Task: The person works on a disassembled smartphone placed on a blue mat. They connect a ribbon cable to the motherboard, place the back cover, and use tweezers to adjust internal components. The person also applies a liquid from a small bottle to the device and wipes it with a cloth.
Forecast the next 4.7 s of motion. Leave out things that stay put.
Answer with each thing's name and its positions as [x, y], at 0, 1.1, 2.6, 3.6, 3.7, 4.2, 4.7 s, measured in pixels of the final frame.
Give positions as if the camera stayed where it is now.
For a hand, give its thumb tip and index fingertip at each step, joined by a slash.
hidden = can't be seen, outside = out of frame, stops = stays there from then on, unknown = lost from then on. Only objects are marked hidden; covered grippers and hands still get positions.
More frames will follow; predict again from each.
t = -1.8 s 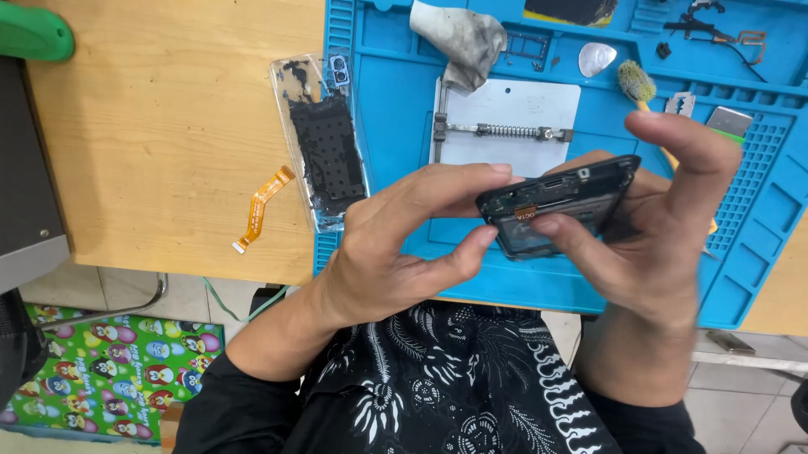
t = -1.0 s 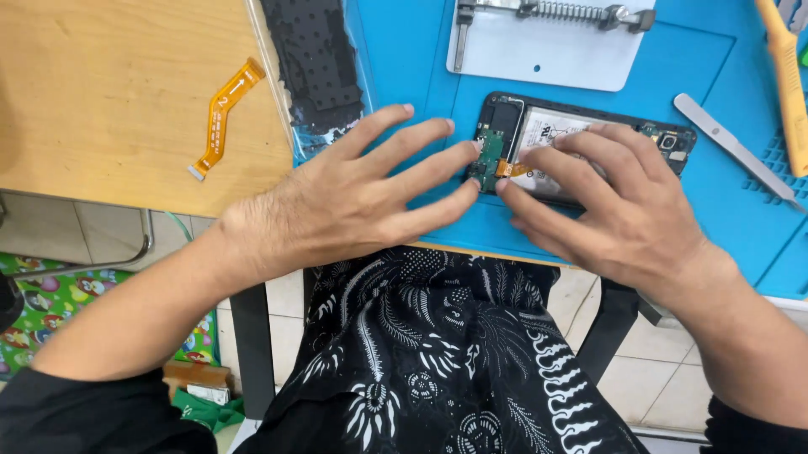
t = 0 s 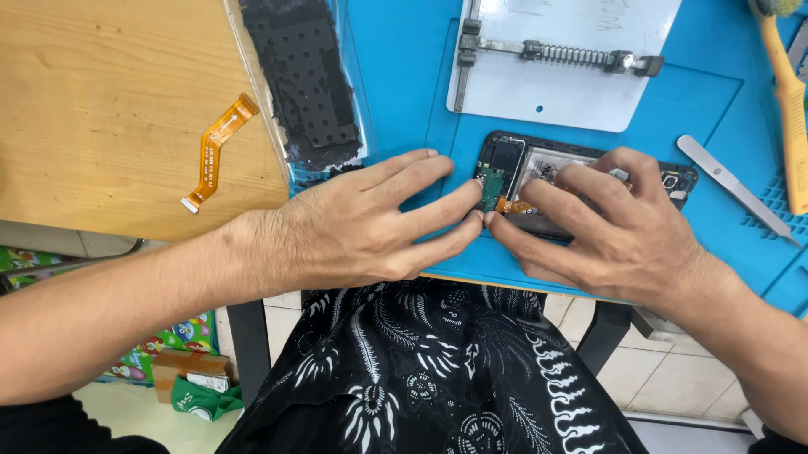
opened smartphone: [583, 189] [593, 196] [534, 211] [523, 204] stops
orange ribbon cable: [212, 148] [212, 148] hidden [534, 217] [534, 217] [524, 217] [508, 226]
left hand: [457, 216]/[473, 213] [587, 196]/[648, 164] [570, 211]/[571, 233] [518, 242]/[546, 222] [518, 240]/[545, 222] [511, 249]/[541, 224] [429, 256]/[429, 213]

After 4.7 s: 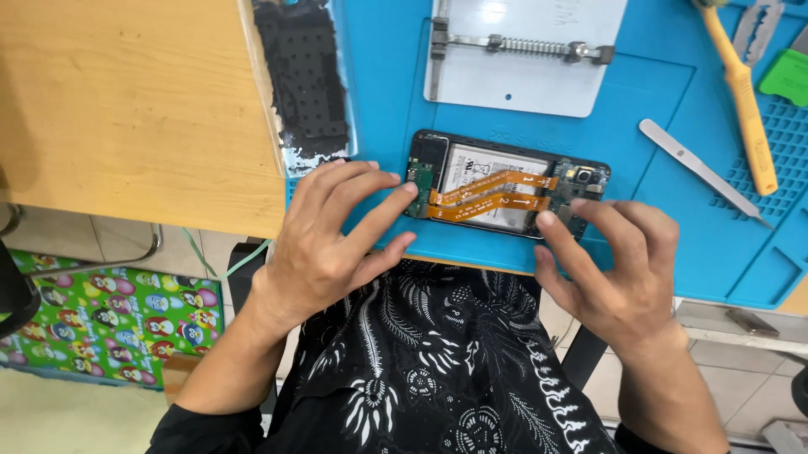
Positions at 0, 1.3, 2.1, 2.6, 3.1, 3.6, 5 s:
left hand: [415, 229]/[413, 189] [406, 238]/[419, 209] [414, 228]/[415, 207] [299, 286]/[298, 269] [287, 294]/[290, 279] [282, 295]/[288, 288] [517, 282]/[530, 235]
right hand: [539, 242]/[540, 216] [467, 235]/[459, 216] [499, 243]/[495, 219] [541, 337]/[539, 320] [551, 344]/[540, 326] [538, 344]/[536, 337] [567, 248]/[541, 227]

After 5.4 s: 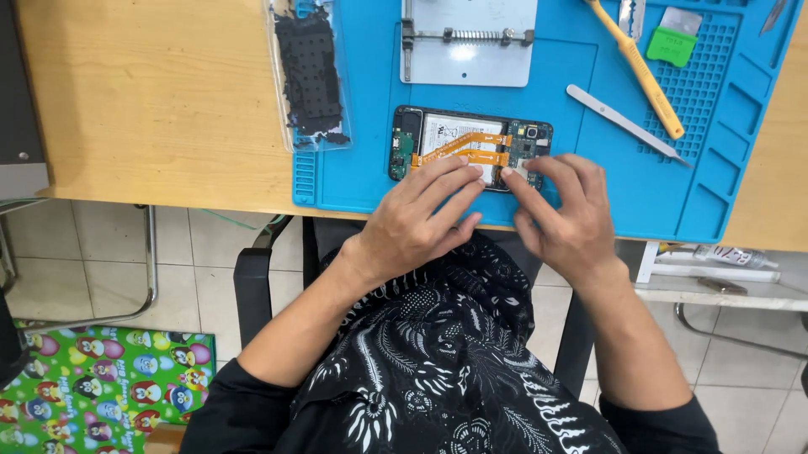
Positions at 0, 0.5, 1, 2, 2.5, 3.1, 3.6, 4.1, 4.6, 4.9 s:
clear back cover with black patch: [309, 66] [311, 58] [198, 65] [197, 71] stops
blue phone midframe: outside outside outside outside [689, 120] [619, 139] [590, 154] [586, 161] [492, 177] [384, 126]
left hand: [480, 209]/[484, 178] [344, 96]/[252, 17] [211, 91]/[172, 54] [361, 162]/[337, 128] [550, 207]/[561, 143] [484, 212]/[500, 173] [465, 236]/[480, 197] [472, 246]/[485, 207] [471, 230]/[463, 180] [384, 190]/[348, 125]
right hand: [534, 195]/[508, 174] [533, 181]/[531, 158] [619, 180]/[626, 157] outside [701, 172]/[707, 149] [656, 186]/[656, 152] [678, 185]/[644, 153] [627, 193]/[634, 165] [515, 222]/[517, 209] [592, 223]/[591, 207]

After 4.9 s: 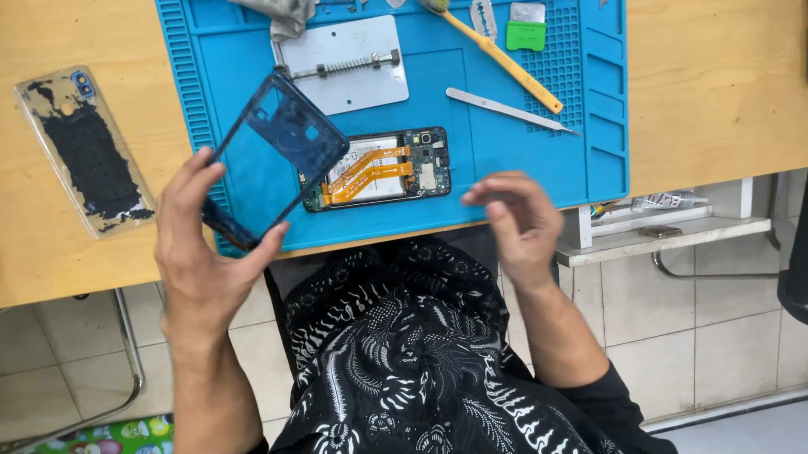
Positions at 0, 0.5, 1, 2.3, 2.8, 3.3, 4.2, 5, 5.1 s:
opened smartphone: [375, 169] [379, 169] [377, 168] [401, 195] [416, 223] [341, 247] [373, 190] [398, 183] [401, 179]
blue phone midframe: [269, 161] [381, 166] [376, 165] [392, 198] [406, 233] [326, 262] [367, 201] [394, 189] [397, 182]
left hand: [288, 220]/[225, 169] [359, 212]/[357, 141] [360, 210]/[358, 135] [392, 211]/[376, 188] [382, 237]/[368, 220] [312, 274]/[311, 243] [363, 204]/[360, 197] [358, 189]/[356, 188] [358, 185]/[356, 183]
right hand: [491, 202]/[486, 188] [509, 175]/[506, 159] [426, 197]/[429, 143] [447, 197]/[438, 181] [474, 241]/[448, 210] [397, 283]/[360, 232] [397, 201]/[379, 185] [442, 185]/[423, 168] [444, 178]/[425, 164]

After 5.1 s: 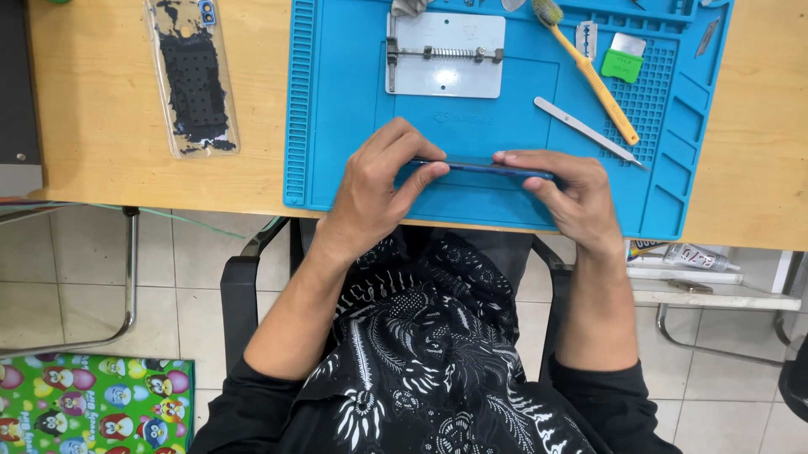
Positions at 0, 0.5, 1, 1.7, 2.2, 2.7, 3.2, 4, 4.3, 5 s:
opened smartphone: [480, 170] [468, 167] [462, 146] [454, 169] [456, 166] [456, 166] [456, 166] [456, 166] [457, 162] [458, 159]
orange ribbon cable: hidden [474, 172] [459, 146] [461, 165] [464, 161] [464, 161] [464, 161] [464, 161] [465, 156] hidden
blue phone midframe: [480, 170] [468, 167] [462, 146] [454, 169] [456, 166] [456, 166] [456, 166] [456, 166] [457, 162] [458, 159]
stained white cloth: [408, 6] [408, 6] [408, 6] [408, 6] outside outside stops
left hand: [447, 164]/[444, 162] [432, 129]/[434, 137] [408, 124]/[418, 136] [451, 202]/[454, 121] outside outside [384, 34]/[384, 40] [314, 130]/[327, 107] [396, 194]/[370, 121] [439, 156]/[434, 140]
right hand: [521, 178]/[502, 162] [556, 164]/[530, 160] [555, 163]/[523, 164] [617, 182]/[605, 175] [601, 179]/[590, 175] [590, 180]/[582, 177] [588, 181]/[578, 177] [583, 177]/[574, 175] [574, 174]/[570, 168] [475, 176]/[466, 152]

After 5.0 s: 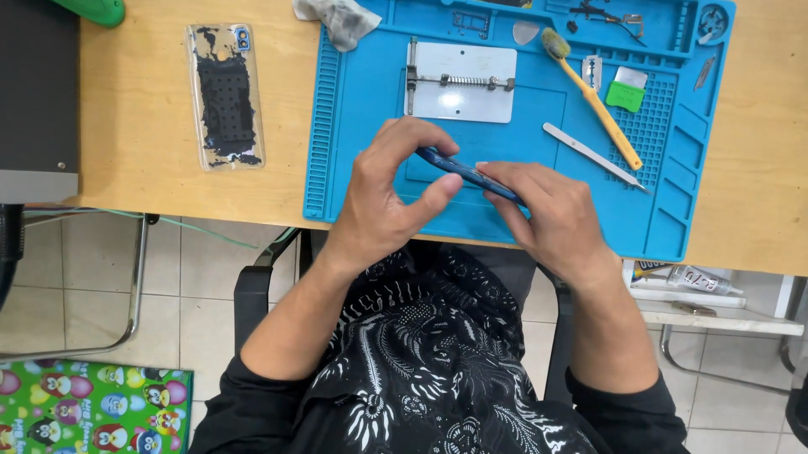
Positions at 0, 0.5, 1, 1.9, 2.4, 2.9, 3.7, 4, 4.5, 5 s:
opened smartphone: [473, 177] [473, 182] [550, 142] [554, 182] [477, 205] [475, 214] [485, 211] [481, 216] [483, 199] [481, 187]
blue phone midframe: [473, 177] [473, 182] [550, 142] [554, 182] [481, 208] [478, 216] [488, 213] [484, 218] [483, 199] [481, 187]
yellow toothbrush: [592, 98] [592, 98] [592, 98] [592, 98] [592, 98] [568, 104] [590, 120] [567, 111] stops
translucent pry pick: [525, 33] [525, 33] [525, 33] [525, 33] [519, 34] hidden hidden hidden hidden [550, 174]
left hand: [460, 173]/[455, 158] [469, 176]/[455, 155] [496, 193]/[480, 127] [512, 216]/[529, 176] [422, 201]/[451, 194] [428, 211]/[444, 193] [439, 211]/[458, 201] [434, 221]/[450, 202] [443, 208]/[449, 189] [441, 198]/[445, 177]
right hand: [489, 193]/[481, 170] [484, 195]/[479, 176] [540, 177]/[546, 149] [574, 182]/[604, 130] [526, 35]/[515, 24] [536, 43]/[515, 18] [538, 30]/[526, 26] [539, 42]/[510, 14] [560, 47]/[565, 43] [559, 170]/[557, 173]

